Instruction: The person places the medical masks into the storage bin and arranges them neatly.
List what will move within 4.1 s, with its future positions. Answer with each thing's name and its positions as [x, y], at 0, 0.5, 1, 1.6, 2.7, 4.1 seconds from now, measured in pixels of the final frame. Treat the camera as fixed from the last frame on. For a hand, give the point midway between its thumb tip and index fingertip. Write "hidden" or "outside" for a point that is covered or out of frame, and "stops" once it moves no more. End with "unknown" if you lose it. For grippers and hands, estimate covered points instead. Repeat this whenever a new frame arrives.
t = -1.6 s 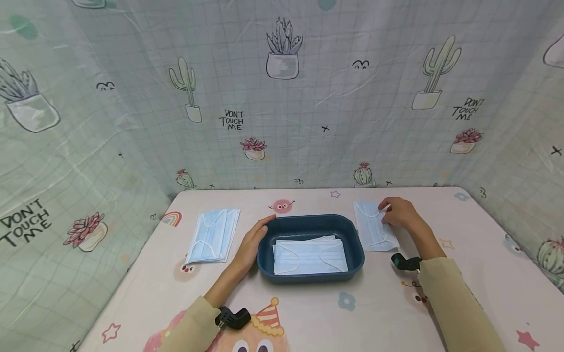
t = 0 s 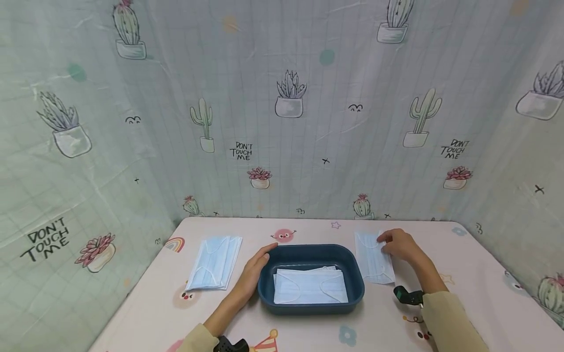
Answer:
light blue medical mask: [375, 258] [376, 252] [377, 244] [375, 228] [367, 222] [327, 228]
right hand: [381, 247] [379, 242] [379, 232] [376, 216] [369, 210] [322, 215]

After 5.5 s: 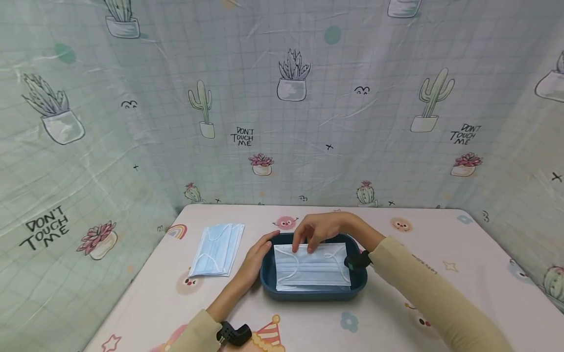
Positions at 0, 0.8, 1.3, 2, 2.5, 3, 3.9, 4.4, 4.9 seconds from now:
right hand: [299, 254] [302, 257] [302, 254] [323, 227] [337, 220] [336, 227] [331, 233] stops

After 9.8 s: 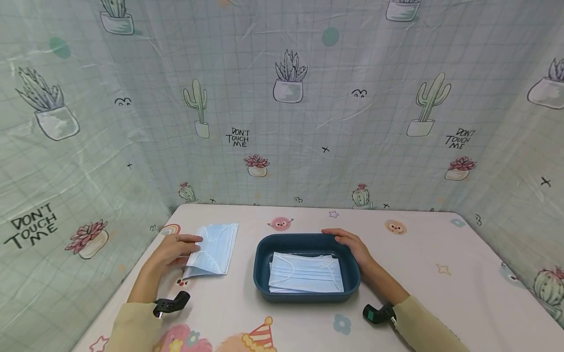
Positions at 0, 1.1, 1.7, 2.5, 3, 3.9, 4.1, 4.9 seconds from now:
light blue medical mask: [211, 248] [221, 228] [231, 225] [247, 228] [251, 231] [289, 246] [293, 245] [306, 269]
left hand: [197, 245] [207, 224] [218, 220] [237, 219] [243, 221] [285, 232] [291, 232] [308, 255]

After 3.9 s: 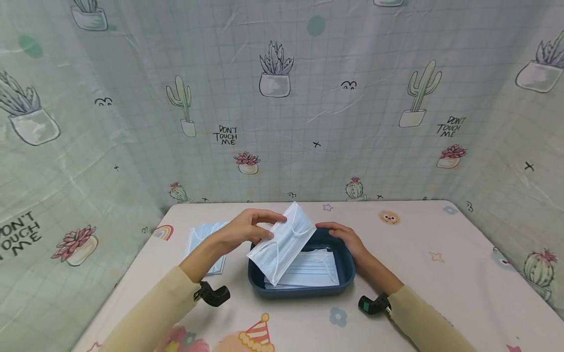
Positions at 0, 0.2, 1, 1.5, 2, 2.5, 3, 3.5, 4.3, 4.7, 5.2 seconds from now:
light blue medical mask: [282, 243] [286, 242] [300, 265] stops
left hand: [277, 229] [283, 229] [301, 251] [301, 252] [299, 252] [307, 257] [308, 259] [309, 241] [244, 214] [205, 219] [186, 240]

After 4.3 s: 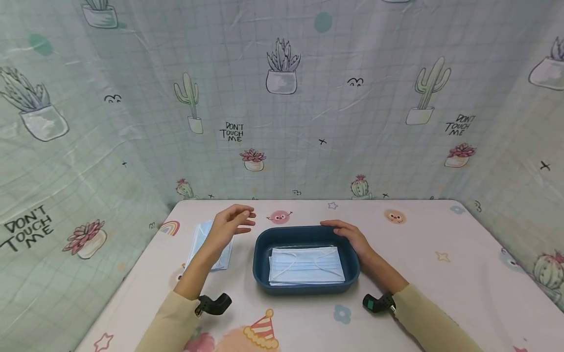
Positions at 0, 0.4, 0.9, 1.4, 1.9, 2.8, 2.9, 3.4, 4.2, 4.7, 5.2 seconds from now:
light blue medical mask: [202, 239] [202, 239] [202, 239] [202, 239] [200, 250] [197, 250] [197, 250] [201, 250] stops
left hand: [249, 211] [210, 216] [192, 236] [191, 246] [186, 245] [191, 249] [191, 249] [197, 244] [201, 245] stops

